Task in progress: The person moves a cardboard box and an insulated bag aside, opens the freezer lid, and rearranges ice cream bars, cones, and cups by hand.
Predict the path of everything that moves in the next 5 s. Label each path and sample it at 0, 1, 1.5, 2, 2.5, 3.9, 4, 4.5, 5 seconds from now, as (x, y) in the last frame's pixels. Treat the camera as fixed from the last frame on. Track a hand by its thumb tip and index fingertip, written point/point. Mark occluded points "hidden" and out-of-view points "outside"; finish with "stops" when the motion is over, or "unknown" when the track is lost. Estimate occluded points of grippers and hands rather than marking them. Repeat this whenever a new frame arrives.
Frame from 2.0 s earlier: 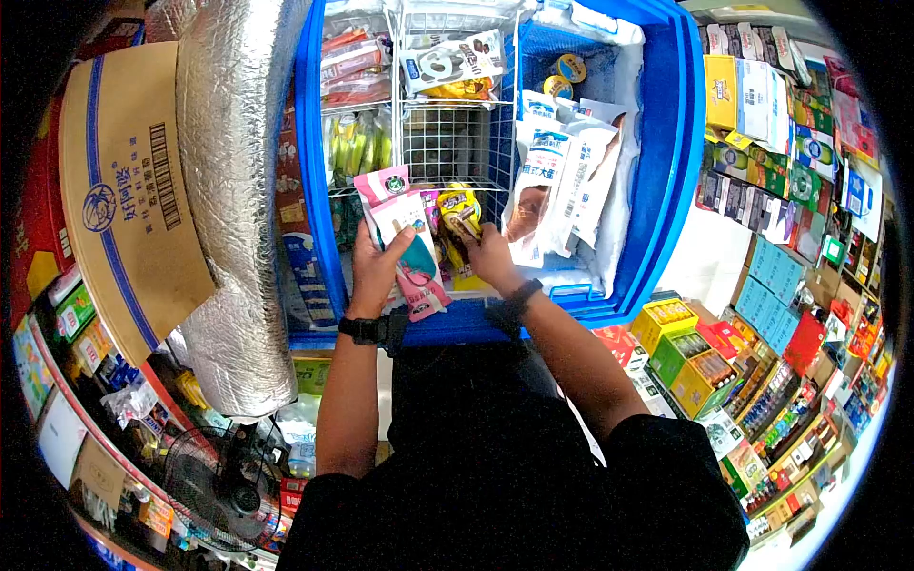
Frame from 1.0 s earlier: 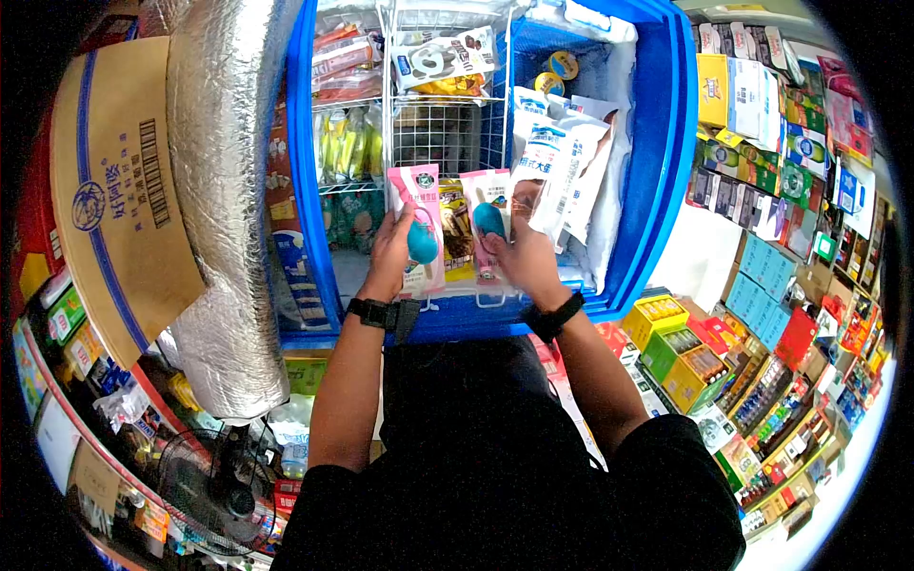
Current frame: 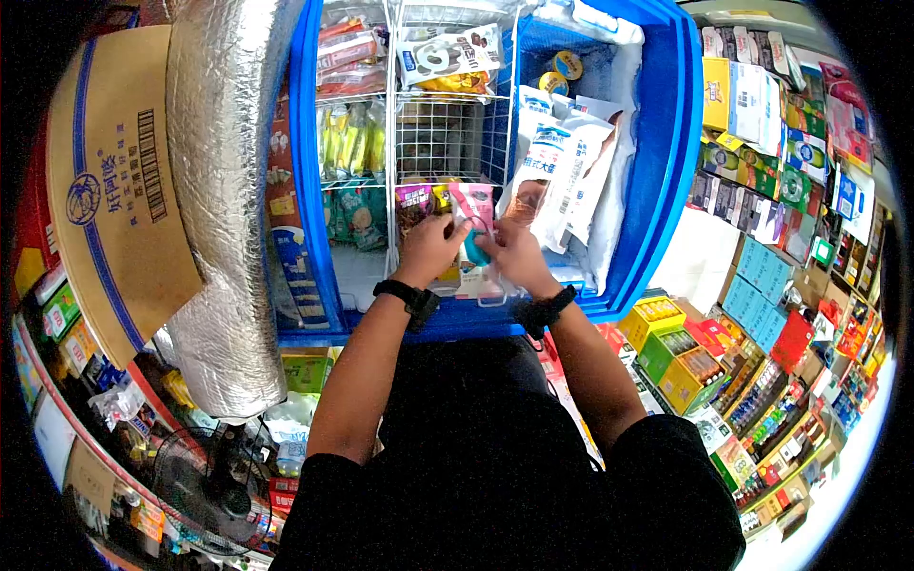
pink popsicle packet: (474, 221) (484, 207) (487, 208) (483, 222) stops
yellow chocolate ice cream bar packet: (443, 203) (461, 190) (461, 196) hidden hidden (449, 225) stops
white and brown ice cream packet: (450, 54) (450, 54) (450, 54) (450, 54) (450, 54) (471, 44) (467, 46) (471, 38) (471, 38)
golden orange ice cream packet: (456, 83) (456, 83) (456, 83) (456, 83) (456, 83) (456, 83) (456, 83) (456, 75) (470, 67)
left hand: (469, 226)/(456, 222) (464, 234)/(473, 205) (479, 239)/(487, 212) (492, 241)/(475, 188) (536, 126)/(514, 94) (447, 45)/(453, 34) (449, 51)/(448, 34) (477, 89)/(449, 54) (488, 88)/(457, 51)
right hand: (479, 242)/(491, 232) (484, 242)/(484, 232) (573, 207)/(580, 185) (664, 107)/(700, 122) stops

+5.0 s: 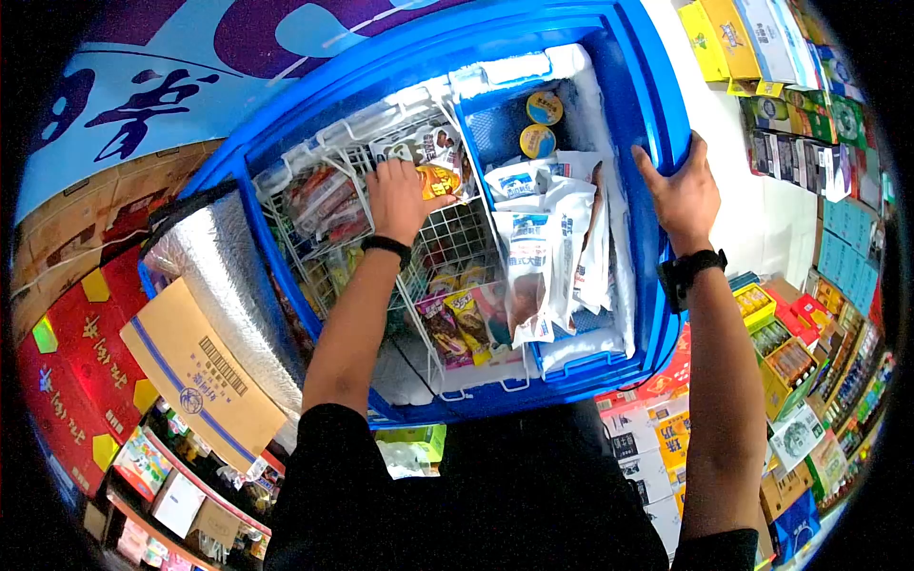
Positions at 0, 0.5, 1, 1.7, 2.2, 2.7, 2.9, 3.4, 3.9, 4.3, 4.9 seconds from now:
white wrapped ice cream cone: (527, 274) (527, 274) (527, 274) (527, 274) (527, 274) (527, 274) (527, 274) (527, 274) (517, 301) (512, 304) (525, 268)
left hand: (453, 198)/(409, 176) (463, 178)/(405, 156) (444, 178)/(433, 157) (455, 174)/(447, 157) (455, 172)/(442, 147) (459, 183)/(419, 140) (463, 186)/(428, 136) (519, 173)/(511, 140) (594, 228)/(573, 201) (516, 253)/(489, 225) (542, 279)/(508, 272)

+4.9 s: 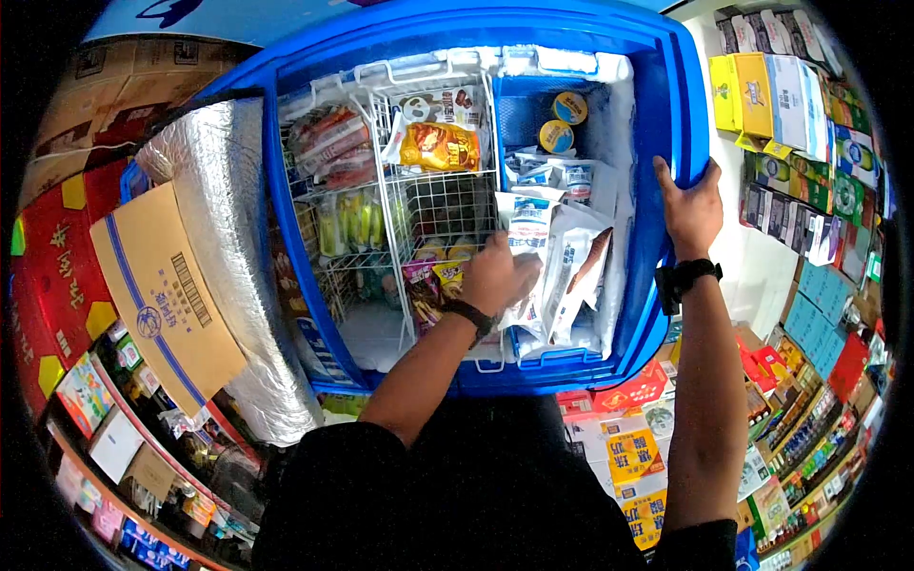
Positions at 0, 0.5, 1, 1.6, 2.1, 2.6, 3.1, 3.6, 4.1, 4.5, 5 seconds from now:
yellow-lidded ice cream cup: (570, 107) (570, 107) (570, 107) (570, 118) (563, 112) (584, 119) (532, 139) (469, 213) (464, 221) (458, 223) (457, 227)
yellow-lidded ice cream cup: (556, 136) (556, 136) hidden hidden hidden (569, 143) (515, 187) hidden hidden hidden (426, 235)
left hand: (541, 263)/(507, 251) (581, 140)/(553, 115) (571, 133)/(552, 106) (559, 131)/(570, 106) (549, 128)/(559, 100) (574, 137)/(592, 101) (530, 157)/(508, 105) (453, 226)/(483, 197) (449, 220)/(470, 216) (440, 229)/(464, 212) (454, 220)/(463, 210)

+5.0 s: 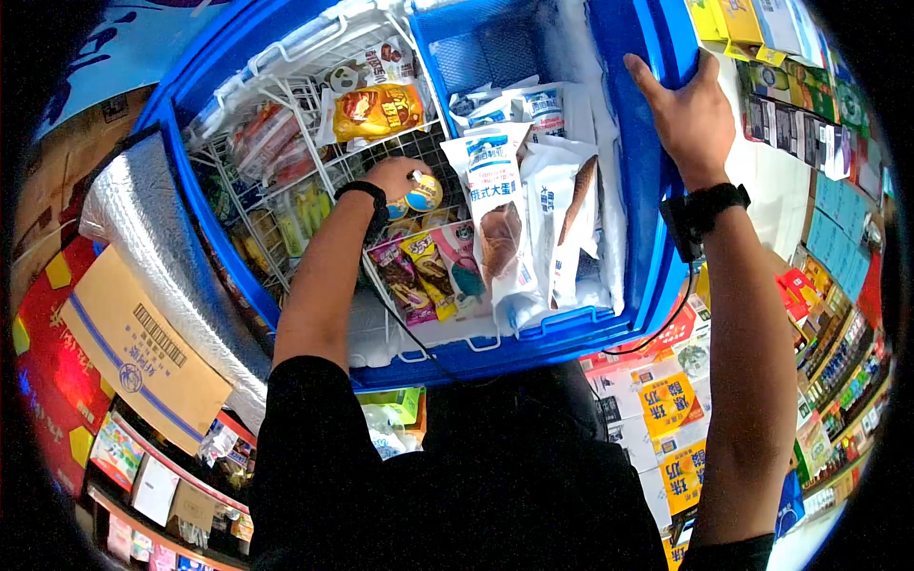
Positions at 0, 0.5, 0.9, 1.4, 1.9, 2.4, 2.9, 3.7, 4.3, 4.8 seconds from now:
left hand: (417, 186)/(427, 173) (414, 180)/(427, 170) (412, 168)/(418, 167) (454, 221)/(460, 218) (483, 268)/(495, 244) (414, 249)/(442, 217) (395, 224)/(397, 201) (348, 212)/(367, 193) (389, 143)/(387, 125) (470, 110)/(487, 103)

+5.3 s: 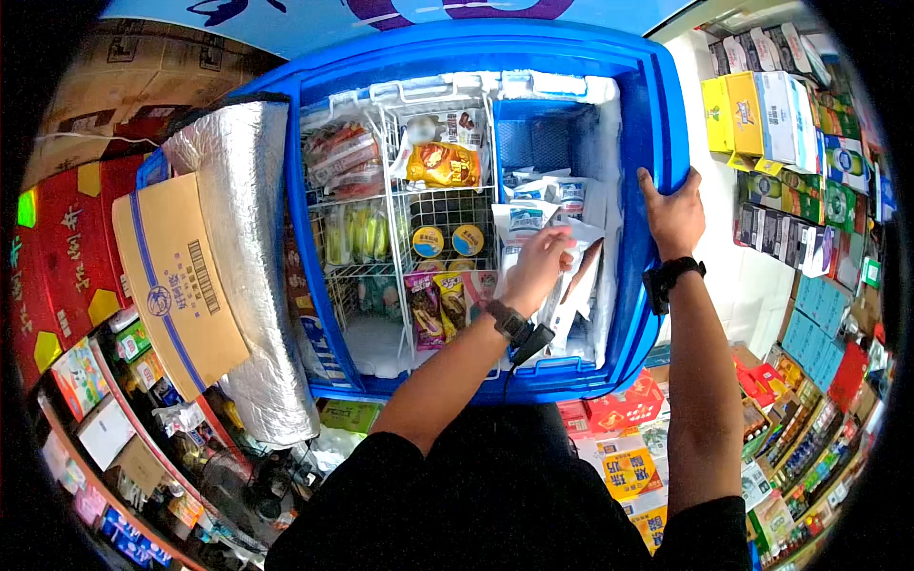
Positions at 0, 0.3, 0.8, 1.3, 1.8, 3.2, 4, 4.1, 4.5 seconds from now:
white wrapped ice cream cone: (518, 254) (518, 254) (518, 254) (518, 254) (518, 254) (457, 265) (436, 229) (419, 208) (426, 200)
left hand: (564, 236)/(573, 236) (572, 213)/(571, 192) (487, 195)/(486, 190) (445, 176)/(438, 152) (501, 219)/(479, 207) (439, 237)/(444, 234) (426, 222)/(417, 204) (416, 203)/(408, 190) (410, 193)/(405, 183)

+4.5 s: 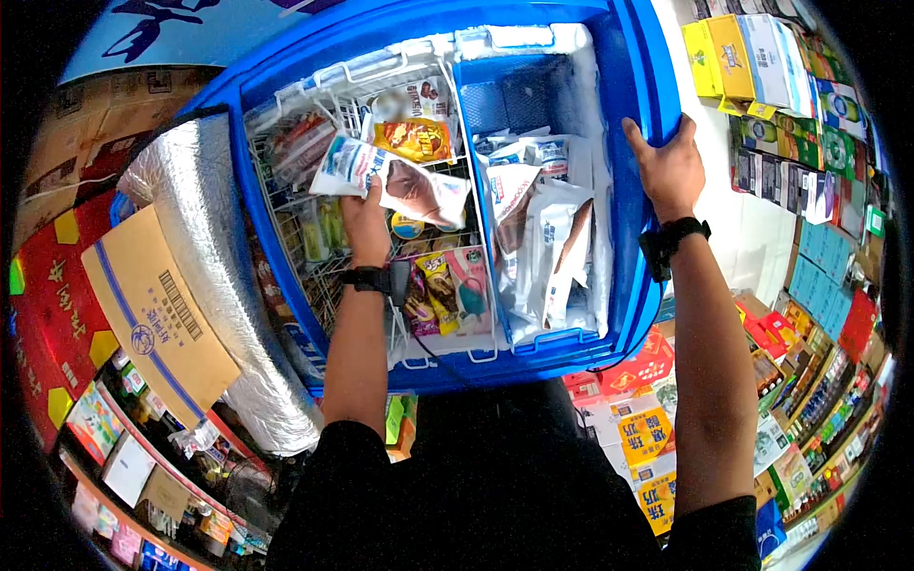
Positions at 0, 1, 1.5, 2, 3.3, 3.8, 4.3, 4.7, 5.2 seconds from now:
white wrapped ice cream cone: (391, 183) (407, 191) (381, 195) (380, 199) (378, 219) (372, 210) (358, 222) (368, 238) (391, 201)
white wrapped ice cream cone: (508, 204) (508, 204) (508, 204) (508, 204) (483, 222) (432, 191) (490, 226) (477, 238) (538, 239)
left hand: (373, 178)/(368, 168) (387, 202)/(383, 206) (380, 210)/(363, 210) (379, 197)/(361, 201) (362, 225)/(346, 218) (362, 204)/(354, 196) (360, 228)/(344, 211) (381, 246)/(387, 232) (402, 205)/(366, 196)
right hand: (627, 124)/(679, 121) (628, 123)/(679, 120) (627, 125)/(679, 122) (529, 191)/(554, 149) (482, 229)/(510, 214) (423, 195)/(434, 193) (523, 238)/(514, 231) (539, 239)/(532, 228) (531, 215)/(569, 194)

